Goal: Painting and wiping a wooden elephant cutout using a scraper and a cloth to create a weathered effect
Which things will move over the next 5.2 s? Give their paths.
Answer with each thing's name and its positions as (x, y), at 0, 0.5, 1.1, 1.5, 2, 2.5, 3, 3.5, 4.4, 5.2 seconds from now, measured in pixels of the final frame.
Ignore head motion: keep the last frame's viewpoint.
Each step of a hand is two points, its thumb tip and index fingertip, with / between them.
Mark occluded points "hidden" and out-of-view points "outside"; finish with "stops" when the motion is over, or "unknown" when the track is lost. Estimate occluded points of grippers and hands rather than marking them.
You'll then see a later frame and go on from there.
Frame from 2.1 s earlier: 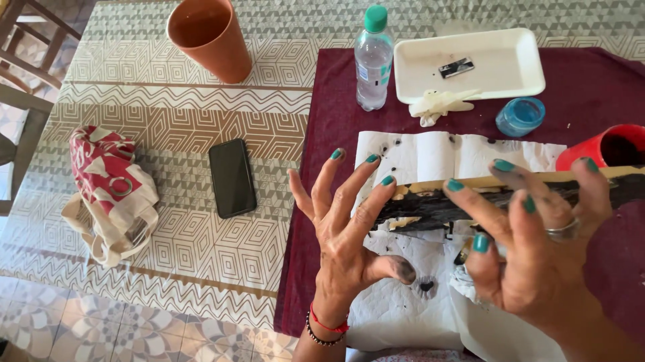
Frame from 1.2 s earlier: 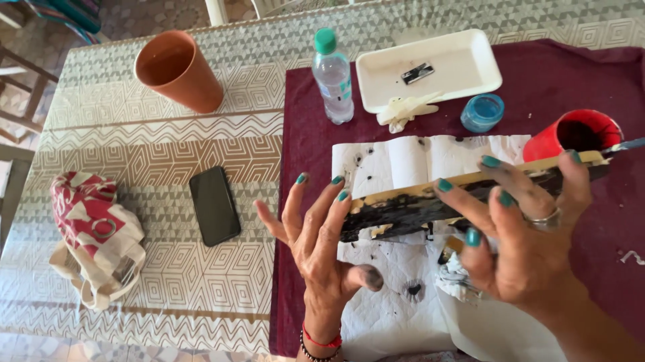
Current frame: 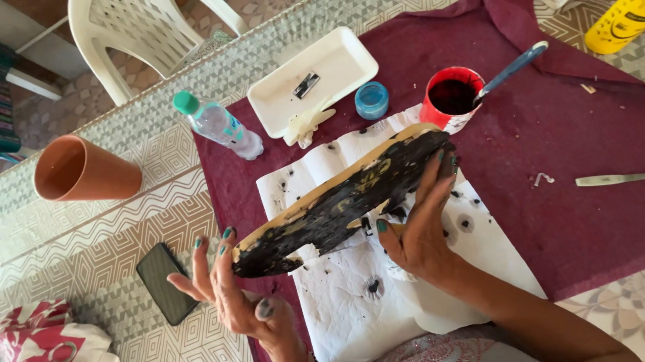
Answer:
left hand: (260, 316)/(234, 248) (261, 320)/(231, 253) (252, 319)/(233, 257) (255, 323)/(233, 258) (251, 318)/(230, 259) (248, 312)/(230, 255) (249, 312)/(234, 258) (257, 313)/(237, 262) (255, 312)/(240, 260) (257, 315)/(243, 261)
right hand: (384, 220)/(448, 181) (365, 221)/(432, 184) (360, 225)/(426, 183) (359, 222)/(423, 183) (363, 231)/(419, 197) (377, 212)/(440, 174) (395, 233)/(463, 196) (420, 211)/(450, 182) (410, 218)/(420, 180) (440, 190)/(447, 157)

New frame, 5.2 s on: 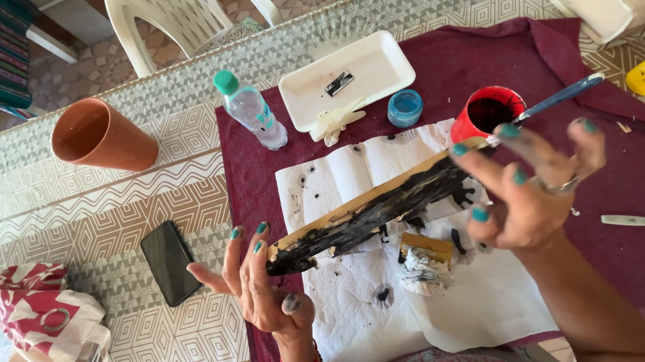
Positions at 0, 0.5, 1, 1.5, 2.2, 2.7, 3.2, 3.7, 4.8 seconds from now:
black-painted wooden elephant cutout: (381, 209) (381, 210) (382, 210) (382, 208) (377, 211) (363, 216) (371, 214) (373, 212) (401, 206)
left hand: (284, 304)/(269, 247) (287, 306)/(266, 248) (281, 306)/(262, 249) (283, 308)/(265, 248) (278, 313)/(267, 246) (275, 313)/(265, 246) (278, 310)/(265, 247) (281, 319)/(266, 249) (411, 327)/(318, 220)
right hand: (486, 202)/(503, 170) (509, 206)/(544, 152) (513, 202)/(548, 147) (426, 224)/(509, 193) (385, 264)/(433, 231) (404, 271)/(403, 263) (387, 277)/(385, 249) (377, 284)/(381, 245) (368, 275)/(369, 252)

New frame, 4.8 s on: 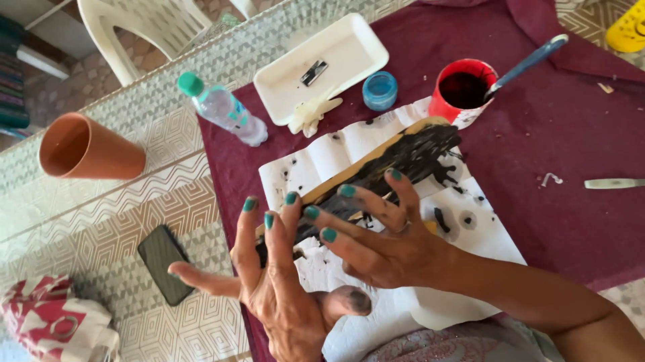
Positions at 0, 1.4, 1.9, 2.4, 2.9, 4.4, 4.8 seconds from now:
black-painted wooden elephant cutout: (361, 191) (357, 176) (333, 192) (314, 205) (314, 204) (317, 204) (296, 218)
left hand: (364, 308)/(278, 213) (360, 259)/(292, 187) (366, 270)/(300, 201) (361, 288)/(302, 209) (354, 290)/(303, 209) (371, 281)/(265, 214) (369, 307)/(196, 286)
right hand: (338, 262)/(336, 240) (435, 223)/(417, 208) (383, 216)/(375, 213) (377, 226)/(376, 207) (374, 226)/(373, 213) (378, 227)/(376, 206) (368, 251)/(367, 223)

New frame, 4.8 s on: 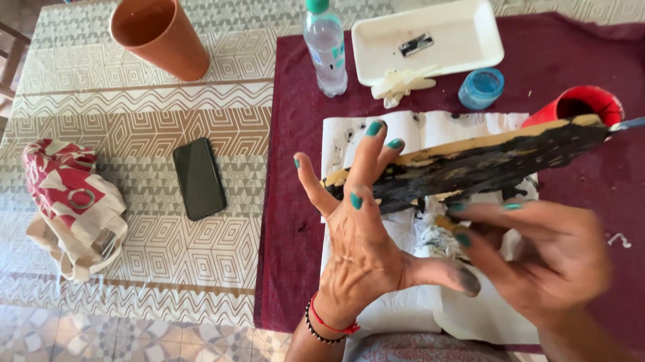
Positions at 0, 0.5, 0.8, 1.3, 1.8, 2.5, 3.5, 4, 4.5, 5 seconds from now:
black-painted wooden elephant cutout: (469, 166) (446, 170) (443, 172) (446, 168) (447, 169) (453, 167) (450, 169) (453, 170) stops
left hand: (476, 287)/(362, 192) (474, 294)/(350, 199) (474, 295)/(356, 205) (472, 288)/(359, 197) (476, 290)/(363, 203) (482, 286)/(368, 203) (477, 286)/(366, 203) (480, 282)/(367, 205) (480, 281)/(366, 205) (484, 296)/(351, 218)
right hand: (461, 235)/(469, 208) (471, 192)/(469, 189) (501, 191)/(495, 180) (473, 198)/(478, 168) (463, 207)/(447, 157) (492, 195)/(478, 171) (480, 207)/(479, 181) (489, 214)/(476, 163) (515, 208)/(559, 148) (437, 219)/(476, 175)

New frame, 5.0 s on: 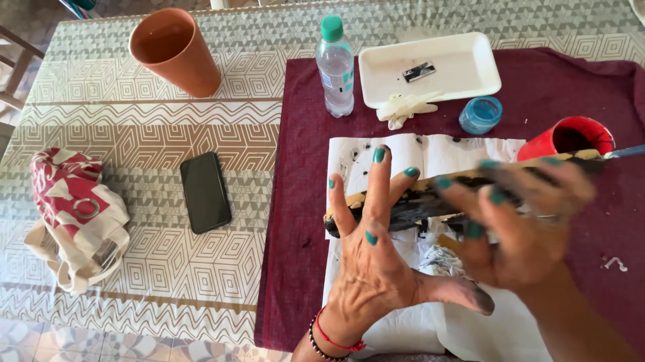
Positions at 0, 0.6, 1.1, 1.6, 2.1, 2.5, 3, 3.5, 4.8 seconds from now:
black-painted wooden elephant cutout: (464, 193) (490, 189) (506, 197) (537, 200) (555, 203) (556, 203) (524, 199) (531, 201) (539, 196)
left hand: (494, 312)/(375, 230) (485, 302)/(382, 222) (486, 302)/(395, 237) (473, 300)/(376, 232) (482, 303)/(407, 242) (476, 304)/(406, 249) (469, 295)/(376, 232) (470, 292)/(392, 230) (471, 261)/(400, 212)
right hand: (444, 236)/(483, 194) (524, 232)/(548, 193) (519, 242)/(528, 205) (642, 217)/outside (621, 226)/outside (628, 232)/outside (604, 228)/outside (606, 229)/outside (595, 247)/outside

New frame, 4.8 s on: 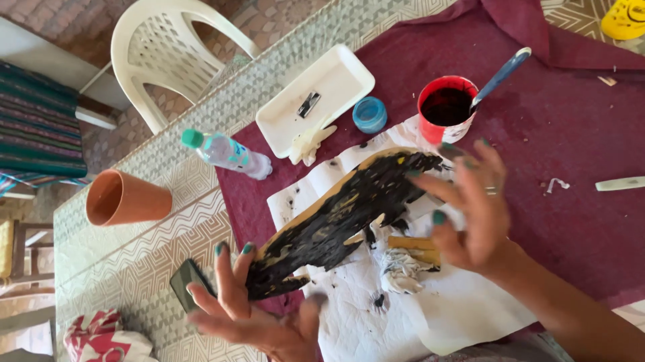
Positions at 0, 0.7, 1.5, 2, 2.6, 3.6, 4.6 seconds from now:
black-painted wooden elephant cutout: (341, 218) (336, 225) (298, 232) (332, 178) (298, 241) (328, 190) (306, 213)
left hand: (316, 299)/(193, 315) (331, 219)/(342, 206) (258, 264)/(243, 248) (284, 269)/(263, 274) (283, 301)/(270, 304) (288, 293)/(262, 302) (273, 298)/(249, 308)
right hand: (435, 222)/(456, 166) (423, 207)/(422, 150) (494, 172)/(522, 178) (415, 250)/(428, 193) (346, 262)/(327, 246) (423, 213)/(415, 206) (375, 238)/(379, 237)

